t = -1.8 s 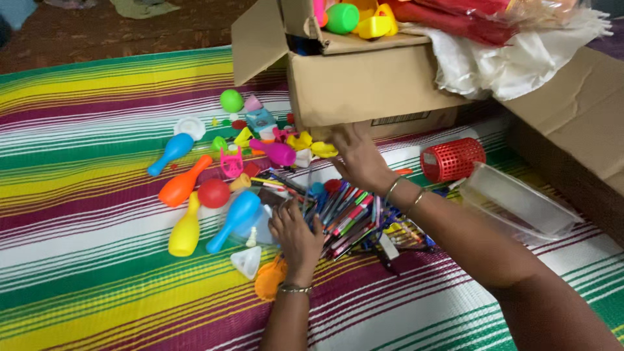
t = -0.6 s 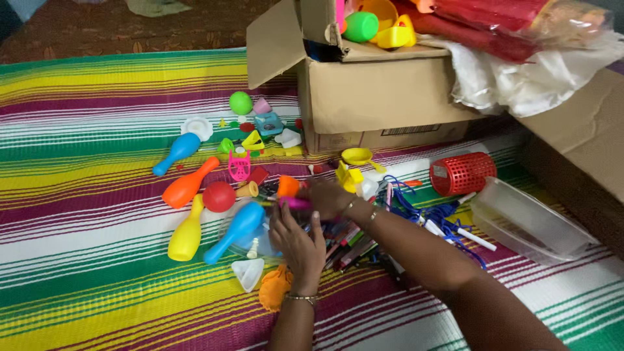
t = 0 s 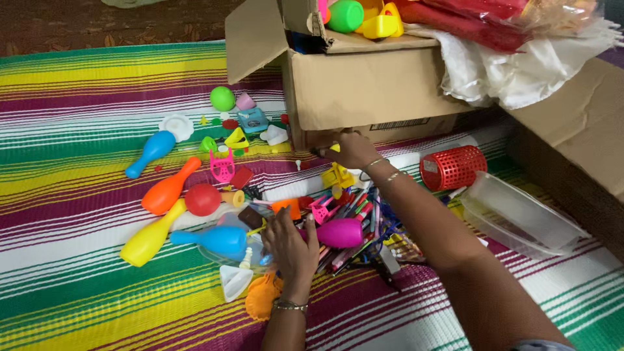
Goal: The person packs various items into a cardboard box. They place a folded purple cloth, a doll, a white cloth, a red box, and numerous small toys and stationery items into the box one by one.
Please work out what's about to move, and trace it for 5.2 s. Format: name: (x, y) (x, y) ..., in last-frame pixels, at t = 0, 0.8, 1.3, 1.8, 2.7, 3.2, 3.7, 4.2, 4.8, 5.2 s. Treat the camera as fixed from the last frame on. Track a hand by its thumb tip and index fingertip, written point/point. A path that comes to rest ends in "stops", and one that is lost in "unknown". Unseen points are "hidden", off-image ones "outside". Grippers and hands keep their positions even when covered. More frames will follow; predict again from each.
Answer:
magenta bowling pin: (334, 233) (334, 233) (334, 233) (334, 233) (334, 233) (334, 233) (334, 233) (334, 233) (334, 233) (344, 284)
yellow toy pan: (336, 148) (356, 198) (383, 213) (392, 227) hidden hidden hidden outside stops
small pink plastic toy: (321, 211) (321, 211) (324, 213) (306, 208) (300, 203) (297, 200) (337, 188) hidden hidden hidden
yellow toy furniture piece: (337, 177) (337, 177) (337, 177) (337, 177) (337, 177) (337, 177) (337, 177) (337, 177) (337, 177) (356, 209)
left hand: (310, 217)/(285, 207) (308, 216)/(299, 209) (324, 228)/(313, 207) (326, 227)/(322, 216) (309, 224)/(304, 204) (303, 220)/(300, 214) (325, 228)/(318, 216) (317, 228)/(311, 216) stops
right hand: (325, 156)/(330, 147) (349, 215)/(340, 200) (367, 216)/(361, 197) (354, 221)/(359, 173) outside (337, 188)/(332, 176) (352, 191)/(350, 171) outside (356, 249)/(357, 226) (356, 326)/(338, 266)

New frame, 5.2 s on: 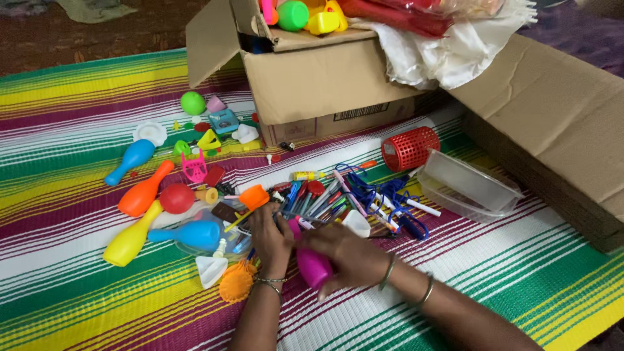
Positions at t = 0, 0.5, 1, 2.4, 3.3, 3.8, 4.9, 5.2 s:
magenta bowling pin: (311, 261) (320, 207) hidden hidden hidden hidden hidden hidden
blue bowling pin: (191, 234) (191, 234) (191, 234) (272, 197) (307, 6) outside (275, 2) (275, 2)
left hand: (280, 215)/(276, 206) (279, 219)/(282, 212) (281, 220)/(281, 213) (274, 204)/(256, 196) (302, 214)/(284, 206) (303, 213)/(285, 205) (289, 215)/(283, 208) (303, 213)/(295, 207)
right hand: (318, 293)/(299, 243) (325, 240)/(332, 199) unknown

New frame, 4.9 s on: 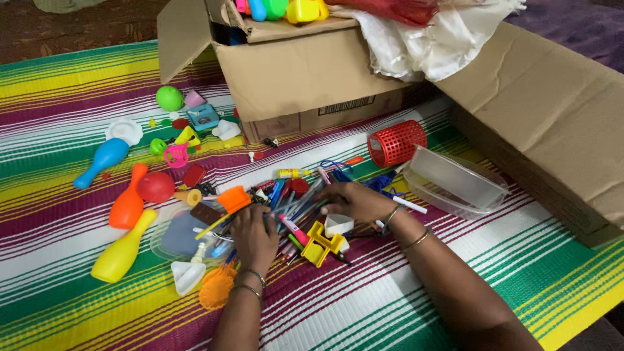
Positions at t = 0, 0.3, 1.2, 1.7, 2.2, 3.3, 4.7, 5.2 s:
white square toy cup: (338, 225) (337, 217) (289, 13) (276, 21) stops
yellow toy furniture piece: (322, 244) (322, 244) (322, 244) (291, 219) (285, 179) outside stops
orange toy cup: (234, 199) (234, 199) (234, 199) (234, 199) (234, 199) (234, 199) (331, 30) outside
left hand: (271, 216)/(266, 209) (285, 215)/(277, 209) (313, 235)/(310, 231) (282, 213)/(278, 216) (273, 212)/(261, 202) (273, 215)/(265, 197) (284, 212)/(278, 197) (281, 210)/(275, 197)
right hand: (326, 214)/(316, 200) (343, 234)/(320, 210) (288, 33)/(309, 24) (281, 126)/(285, 104) (311, 183)/(310, 169) (298, 142)/(291, 128) (343, 33)/(358, 23) (320, 17)/outside

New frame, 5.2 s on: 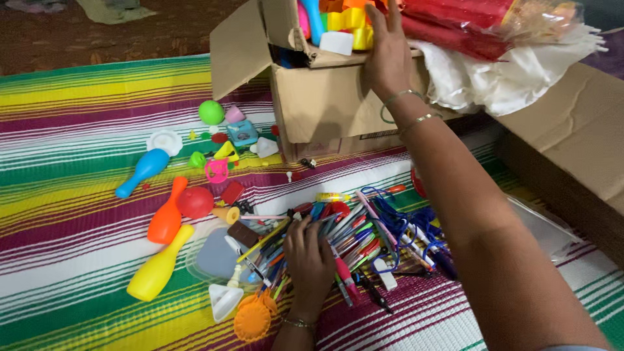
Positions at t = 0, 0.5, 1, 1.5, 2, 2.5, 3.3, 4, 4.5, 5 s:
blue bowling pin: (145, 170) (145, 170) (145, 170) (145, 170) (164, 172) (232, 228) (221, 262) stops
yellow bowling pin: (157, 267) (157, 267) (178, 250) (140, 188) (138, 174) (213, 219) (267, 116) (268, 184) (264, 130) (271, 188)
orange bowling pin: (167, 215) (167, 215) (167, 215) (167, 215) (167, 215) (171, 266) (184, 311) stops
red ball: (195, 202) (195, 202) (195, 202) (195, 202) (195, 202) (236, 257) (248, 281) (264, 314) stops
white triangular toy cup: (264, 147) (264, 147) (264, 147) (264, 147) (264, 147) (264, 147) (264, 147) (264, 147) (264, 147) (297, 187)
small red toy block: (233, 192) (233, 192) (233, 192) (233, 192) (233, 192) (259, 207) (258, 211) stops
left hand: (323, 237)/(318, 222) (309, 241)/(307, 224) (189, 260)/(158, 240) (147, 217)/(121, 187) (139, 190)/(122, 165) (195, 240)/(202, 207) (260, 129)/(260, 115) (247, 192)/(265, 170) (242, 144)/(247, 121) (248, 202)/(261, 176)
right hand: (378, 45)/(372, 8) (322, 245)/(318, 230) (324, 239)/(322, 230) (326, 241)/(323, 234) (328, 240)/(325, 234) (330, 240)/(327, 232) (328, 242)/(325, 236) stops

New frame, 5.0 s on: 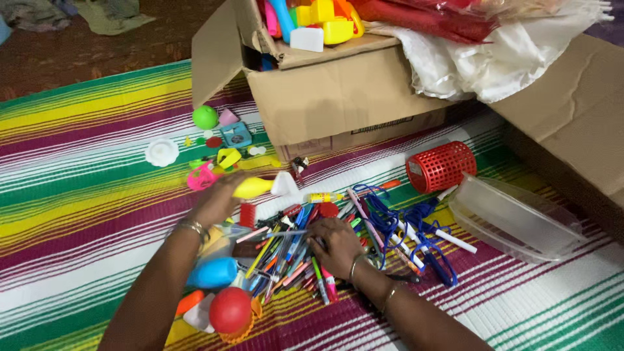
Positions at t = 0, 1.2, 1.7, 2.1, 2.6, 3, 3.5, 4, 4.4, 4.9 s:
yellow bowling pin: (252, 188) (233, 297) stops
pink toy chair: (202, 176) (202, 176) (202, 176) (202, 176) (202, 176) (202, 176) (202, 176) (202, 176) (202, 176) (213, 161)
light blue square toy: (236, 136) (236, 136) (236, 136) (236, 136) (266, 169) (285, 227) (291, 263) stops
white triangular toy cup: (284, 184) (289, 296) stops
left hand: (238, 201)/(250, 175) (300, 180)/(296, 171) (278, 219)/(278, 206) (267, 162)/(251, 135) (264, 192)/(268, 179) (271, 228)/(271, 223) (278, 158)/(273, 146) (286, 196)/(297, 184) (268, 227)/(281, 217) (225, 160)/(207, 146)
right hand: (310, 241)/(310, 237) (327, 232)/(321, 230) (325, 237)/(318, 235) (327, 236)/(319, 233) (327, 237)/(321, 237) stops

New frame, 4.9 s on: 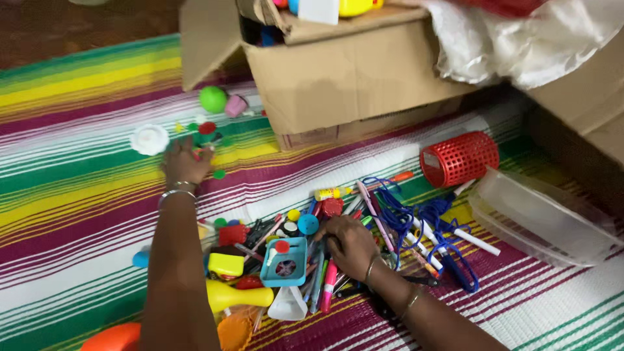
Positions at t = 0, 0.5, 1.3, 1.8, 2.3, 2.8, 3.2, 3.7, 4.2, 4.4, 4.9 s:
yellow bowling pin: (232, 296) (232, 296) (232, 296) (232, 296) (232, 296) (232, 296) (232, 296) (232, 296) (286, 277) (321, 218) outside
orange bowling pin: (113, 340) (113, 340) (113, 340) (113, 340) (113, 340) (116, 343) (228, 326) outside outside stops
pink toy chair: (198, 154) (213, 185) (261, 249) stops
white triangular toy cup: (187, 339) (187, 339) (187, 339) (187, 339) (187, 339) (187, 339) outside outside stops
orange toy strainer: (235, 331) (235, 331) (235, 331) (235, 331) (235, 331) (235, 331) (288, 335) outside stops
left hand: (212, 151)/(190, 136) (227, 176)/(225, 165) (231, 177)/(213, 156) (240, 162)/(226, 151) (250, 219)/(255, 208) (112, 313)/(87, 312) (220, 279)/(182, 266) (262, 271)/(231, 255) (255, 279)/(247, 267) (268, 278)/(253, 265) (303, 279)/(291, 269)
right hand: (332, 240)/(322, 238) (332, 242)/(320, 240) (333, 243)/(322, 242) (335, 241)/(324, 240) (333, 241)/(323, 239) (340, 244)/(330, 239) (372, 222)/(365, 219) (347, 251)/(342, 241) (316, 303)/(320, 274) (364, 232)/(366, 224) outside

